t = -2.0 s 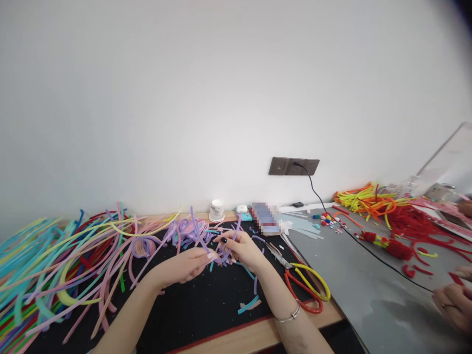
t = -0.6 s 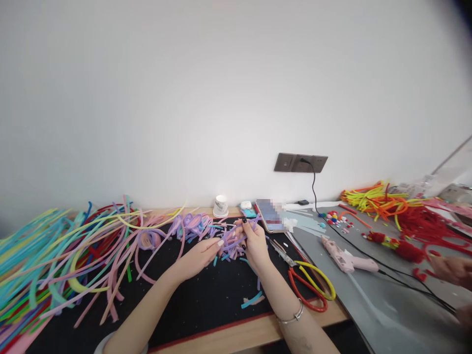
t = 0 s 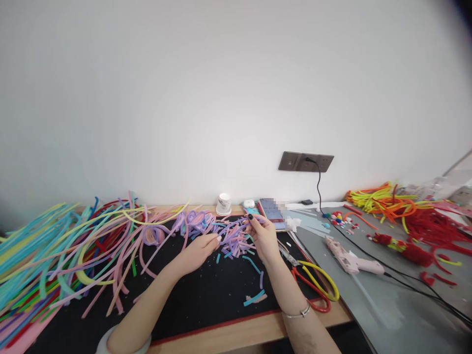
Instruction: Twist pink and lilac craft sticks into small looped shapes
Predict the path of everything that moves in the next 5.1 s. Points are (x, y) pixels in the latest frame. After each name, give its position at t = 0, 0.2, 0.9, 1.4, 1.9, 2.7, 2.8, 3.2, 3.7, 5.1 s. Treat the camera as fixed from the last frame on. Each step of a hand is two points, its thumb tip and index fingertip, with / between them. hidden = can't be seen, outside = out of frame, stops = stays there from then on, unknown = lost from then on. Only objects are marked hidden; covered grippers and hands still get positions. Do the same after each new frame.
pink and lilac pipe cleaner bundle: (223, 235) (221, 233) (221, 235) (222, 234) (213, 232) (214, 236) (213, 235) (209, 229) (219, 235) (220, 229)
left hand: (221, 237)/(215, 251) (218, 235)/(213, 248) (219, 236)/(215, 249) (217, 235)/(215, 249) (208, 232)/(204, 244) (212, 236)/(205, 250) (212, 235)/(208, 249) (211, 223)/(214, 226) (223, 230)/(222, 234) (218, 230)/(216, 244)
right hand: (250, 216)/(248, 217) (249, 216)/(251, 220) (254, 214)/(257, 220) (256, 213)/(258, 220) (249, 219)/(250, 224) (252, 216)/(254, 219) (253, 215)/(254, 217) (245, 218)/(242, 224) (223, 241)/(225, 250) (234, 233)/(230, 227)

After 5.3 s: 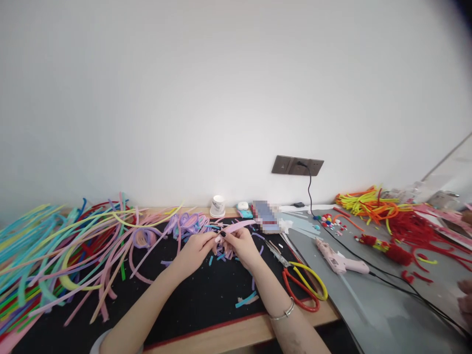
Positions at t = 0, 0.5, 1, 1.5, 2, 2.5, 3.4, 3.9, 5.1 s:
pink and lilac pipe cleaner bundle: (223, 233) (221, 234) (210, 228) (210, 233) (211, 235) (205, 228) (211, 235) (210, 237) (212, 241)
left hand: (216, 238)/(217, 250) (220, 241)/(220, 244) (212, 224)/(210, 231) (213, 229)/(212, 233) (212, 235)/(209, 235) (205, 226)/(203, 232) (214, 233)/(207, 240) (216, 231)/(209, 245) (218, 240)/(212, 249)
right hand: (222, 233)/(222, 234) (222, 230)/(226, 236) (214, 239)/(215, 238) (218, 240)/(216, 240) (214, 244)/(213, 246) (211, 252)/(212, 239) (220, 236)/(220, 235) (221, 240)/(220, 240) (220, 239)/(226, 245)

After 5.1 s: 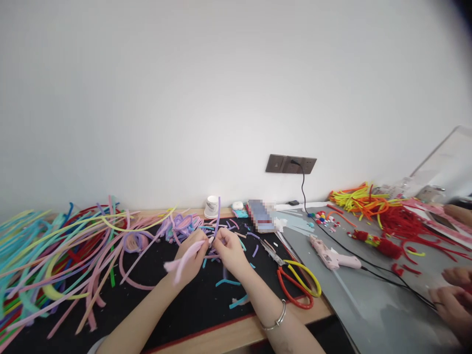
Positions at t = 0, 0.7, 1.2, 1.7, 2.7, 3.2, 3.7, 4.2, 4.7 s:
pink and lilac pipe cleaner bundle: (205, 243) (200, 237) (199, 238) (198, 239) (190, 230) (192, 229) stops
left hand: (211, 242)/(205, 251) (206, 233)/(200, 247) (207, 238)/(203, 247) unknown
right hand: (213, 240)/(220, 246) (213, 239)/(208, 239) (215, 239)/(216, 249) (209, 236)/(215, 245) (232, 255)/(222, 258) outside unknown

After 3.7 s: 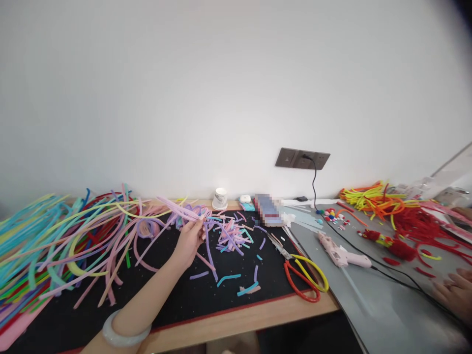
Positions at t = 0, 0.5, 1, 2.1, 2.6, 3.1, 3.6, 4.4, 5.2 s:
pink and lilac pipe cleaner bundle: (202, 218) (202, 217) (202, 215) (193, 214) (195, 214) (203, 216) (217, 233) (225, 227) (226, 227)
left hand: (206, 217)/(204, 224) (207, 216)/(205, 221) (207, 216)/(206, 219) (193, 211)/(192, 214) (195, 212)/(194, 214) (206, 217)/(204, 219) (227, 236)/(223, 238) (230, 229)/(225, 233) (227, 227)/(221, 236)

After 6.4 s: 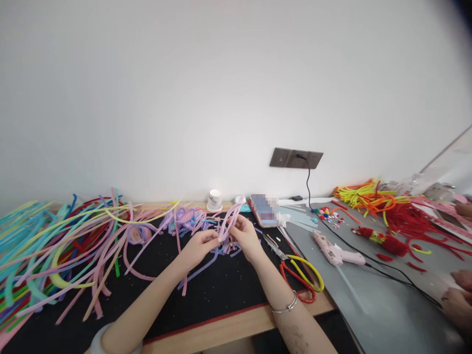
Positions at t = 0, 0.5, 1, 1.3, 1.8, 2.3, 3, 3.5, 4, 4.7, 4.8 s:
left hand: (225, 238)/(220, 245) (217, 233)/(214, 242) (220, 236)/(214, 247) (223, 238)/(216, 247) (221, 237)/(214, 247) (223, 235)/(217, 244) (222, 234)/(218, 242) (223, 238)/(218, 246) (225, 239)/(219, 247) (231, 230)/(224, 236) (231, 230)/(223, 237)
right hand: (226, 227)/(228, 223) (222, 233)/(222, 230) (224, 229)/(223, 227) (226, 229)/(224, 225) (223, 231)/(221, 227) (228, 223)/(230, 228) (230, 222)/(233, 227) (230, 222)/(234, 226) (229, 224)/(235, 234) (228, 222)/(229, 227) (227, 223)/(229, 227)

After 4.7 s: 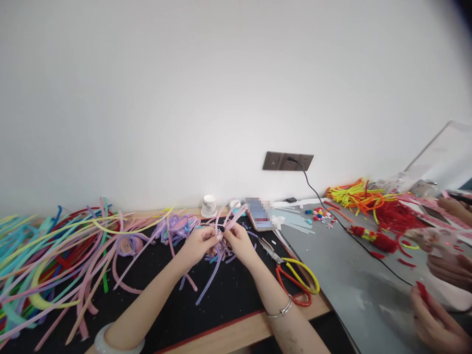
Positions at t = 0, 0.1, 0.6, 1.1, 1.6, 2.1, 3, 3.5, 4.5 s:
pink and lilac pipe cleaner bundle: (221, 234) (221, 234) (220, 238) (221, 242) (221, 238) (222, 242) (215, 221) (220, 228) (211, 225)
left hand: (225, 236)/(218, 242) (225, 236)/(217, 243) (223, 239)/(216, 248) (225, 249)/(218, 257) (223, 242)/(217, 250) (224, 248)/(223, 250) (220, 218)/(219, 225) (227, 232)/(225, 235) (217, 223)/(215, 226)
right hand: (221, 228)/(223, 232) (221, 229)/(224, 233) (219, 236)/(223, 239) (218, 235)/(222, 236) (225, 229)/(230, 233) (221, 232)/(227, 235) (215, 236)/(223, 241) (224, 228)/(229, 238) (222, 235)/(225, 238)

